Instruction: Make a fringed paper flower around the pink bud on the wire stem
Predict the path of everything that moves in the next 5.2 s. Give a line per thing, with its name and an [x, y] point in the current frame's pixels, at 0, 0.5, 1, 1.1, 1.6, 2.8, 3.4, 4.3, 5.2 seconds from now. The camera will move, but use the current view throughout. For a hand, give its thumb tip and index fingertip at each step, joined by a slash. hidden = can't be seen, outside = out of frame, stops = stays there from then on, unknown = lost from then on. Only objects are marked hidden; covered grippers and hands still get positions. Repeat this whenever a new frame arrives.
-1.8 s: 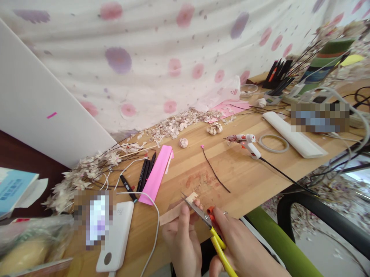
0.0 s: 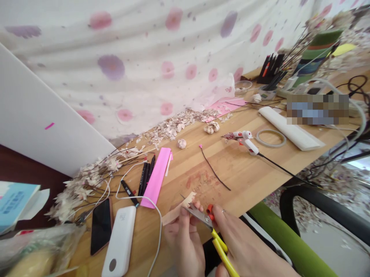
right hand: [199, 276]/[212, 230] [202, 272]/[216, 231] [195, 270]/[219, 231] [196, 269]/[220, 231] [197, 271]/[213, 228] [198, 268]/[212, 233] outside/[212, 229] [204, 272]/[210, 226] [199, 268]/[220, 234]

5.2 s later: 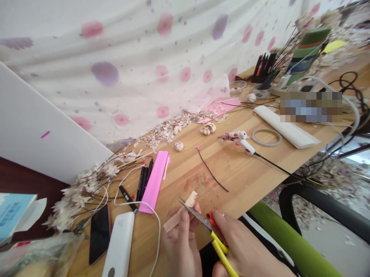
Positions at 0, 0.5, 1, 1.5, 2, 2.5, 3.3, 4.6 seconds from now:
right hand: [196, 274]/[218, 238] outside/[215, 233] outside/[217, 237] [203, 273]/[209, 230] outside/[218, 236] [196, 275]/[218, 235] outside/[217, 238] outside/[214, 236]

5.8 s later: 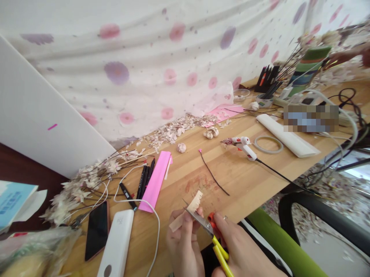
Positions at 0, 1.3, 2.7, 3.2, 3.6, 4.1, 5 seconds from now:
left hand: [187, 211]/[191, 212] [190, 212]/[193, 213] [190, 209]/[192, 210] [189, 212]/[192, 212] [193, 213]/[195, 214] [192, 212]/[195, 212] [195, 212]/[197, 213]
right hand: outside/[218, 241] outside/[216, 237] outside/[219, 238] outside/[210, 231] outside/[212, 235] outside/[220, 241] outside/[217, 238]

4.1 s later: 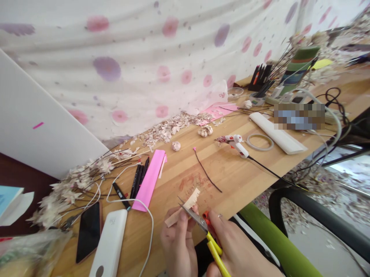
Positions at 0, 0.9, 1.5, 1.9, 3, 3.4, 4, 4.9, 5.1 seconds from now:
red and yellow scissors: [209, 234] [210, 233] [209, 232] [210, 235] [213, 230] [213, 233] [227, 209] [245, 178] [238, 174]
beige paper strip: [183, 209] [184, 209] [182, 208] [183, 209] [188, 204] [187, 206] [185, 206] [166, 197] [165, 194]
left hand: [184, 211]/[187, 210] [187, 210]/[189, 211] [184, 208]/[186, 209] [185, 209]/[186, 210] [190, 205]/[192, 206] [186, 207]/[190, 209] [185, 207]/[187, 207] [164, 208]/[164, 194] [173, 203]/[169, 193]
right hand: outside/[211, 237] outside/[209, 234] [191, 276]/[213, 235] outside/[207, 232] [199, 261]/[210, 232] [200, 268]/[206, 226] unknown

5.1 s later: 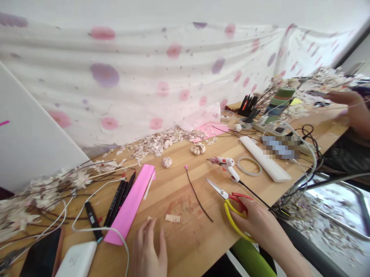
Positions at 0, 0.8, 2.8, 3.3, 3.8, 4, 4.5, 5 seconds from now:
beige paper strip: [149, 220] hidden [147, 227] stops
white floral glue gun: [225, 164] [225, 164] [255, 171] [258, 193] [262, 238] [248, 256] [240, 269] [240, 270]
wire stem with pink bud: [196, 196] [196, 196] [196, 196] [185, 171] [195, 235] [189, 252] [186, 252] [188, 255]
left hand: [157, 232]/[154, 219] [166, 221]/[166, 212] unknown
right hand: [232, 209]/[234, 207] [230, 208]/[228, 200] [250, 175]/[243, 173] unknown

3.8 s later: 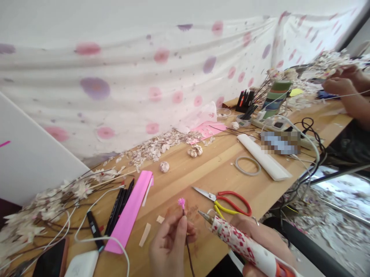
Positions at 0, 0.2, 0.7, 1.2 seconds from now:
white floral glue gun: [246, 248] [232, 267] outside outside
wire stem with pink bud: [187, 242] [179, 262] [175, 264] [176, 266]
left hand: [187, 216]/[185, 214] [180, 233]/[177, 229] [175, 256]/[172, 246] [177, 259]/[174, 249]
right hand: outside/[233, 260] outside/[227, 274] outside outside

